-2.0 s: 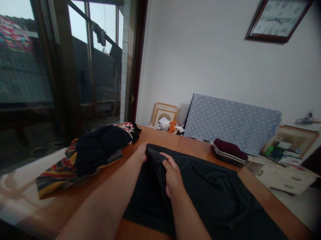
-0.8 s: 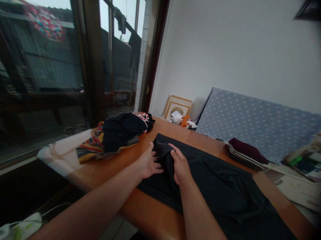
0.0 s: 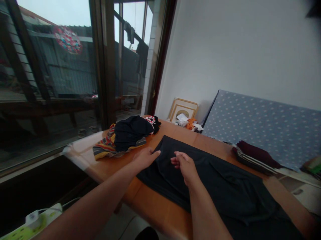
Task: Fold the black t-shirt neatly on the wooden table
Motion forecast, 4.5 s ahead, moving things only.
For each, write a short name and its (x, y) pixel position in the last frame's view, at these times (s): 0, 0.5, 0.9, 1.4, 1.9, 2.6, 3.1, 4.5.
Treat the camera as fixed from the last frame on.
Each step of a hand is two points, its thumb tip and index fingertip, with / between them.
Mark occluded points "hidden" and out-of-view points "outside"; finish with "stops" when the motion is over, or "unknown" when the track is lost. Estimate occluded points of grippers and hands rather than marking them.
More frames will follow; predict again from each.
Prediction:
black t-shirt: (211, 183) (210, 183) (213, 185) (211, 183) (205, 180) (203, 177) (205, 176) (211, 186)
left hand: (156, 151)/(152, 154) (151, 154)/(149, 153) (156, 162)/(157, 160) (158, 161)/(157, 158) (193, 165)/(191, 163) (260, 202)/(259, 204) (249, 176)/(245, 174) unknown
right hand: (177, 153)/(174, 153) (175, 156)/(172, 157) (173, 160)/(171, 157) (186, 158)/(184, 153) (304, 227)/(292, 220) outside/(309, 235) (292, 208)/(286, 203) (296, 193)/(299, 197)

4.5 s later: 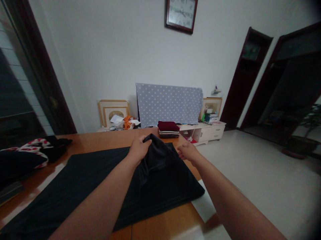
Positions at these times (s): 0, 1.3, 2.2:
black t-shirt: (128, 185) (131, 182) (121, 181)
right hand: (177, 148)/(178, 150) (174, 144)/(169, 148) (177, 140)/(168, 145)

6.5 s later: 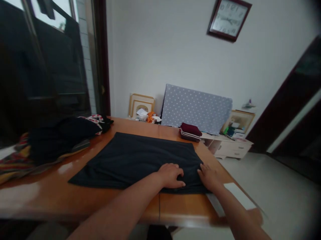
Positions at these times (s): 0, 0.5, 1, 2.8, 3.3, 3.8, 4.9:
black t-shirt: (148, 160) (152, 164) (149, 162) (150, 170) (151, 166) (153, 165) (149, 163)
left hand: (186, 188)/(183, 178) (129, 167)/(127, 158) (121, 174)/(120, 160) (118, 135)/(116, 136) (119, 134)/(116, 134) (124, 131)/(122, 128) (154, 158)/(152, 150)
right hand: (198, 171)/(199, 165) (200, 178)/(203, 172) (200, 178)/(203, 170) unknown

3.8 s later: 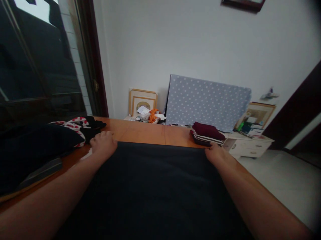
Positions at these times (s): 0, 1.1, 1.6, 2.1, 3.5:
black t-shirt: (160, 190) (153, 196) (151, 198) (159, 218) outside
left hand: (117, 139)/(114, 135) (162, 191)/(158, 169) (122, 233)/(122, 198) outside outside
right hand: (205, 148)/(206, 144) (200, 182)/(203, 169) outside/(245, 227) outside outside

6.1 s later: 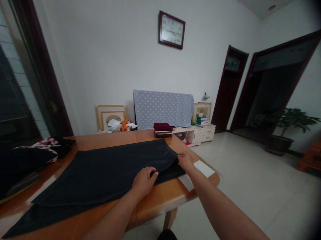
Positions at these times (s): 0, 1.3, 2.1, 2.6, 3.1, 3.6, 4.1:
right hand: (180, 157)/(179, 157) (158, 161)/(159, 158) (162, 151)/(160, 153) (153, 152)/(151, 154) unknown

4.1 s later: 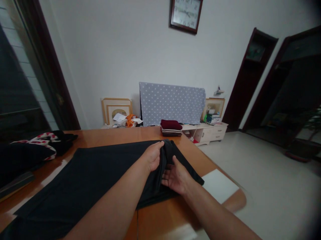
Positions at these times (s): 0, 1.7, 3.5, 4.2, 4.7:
black t-shirt: (113, 177) (122, 176) stops
left hand: (166, 143)/(170, 144) (174, 187)/(177, 180) (168, 182)/(166, 171) (173, 191)/(170, 172) (174, 193)/(171, 174)
right hand: (173, 157)/(162, 164) (172, 137)/(171, 136) (177, 150)/(180, 152) (176, 149)/(179, 148) unknown

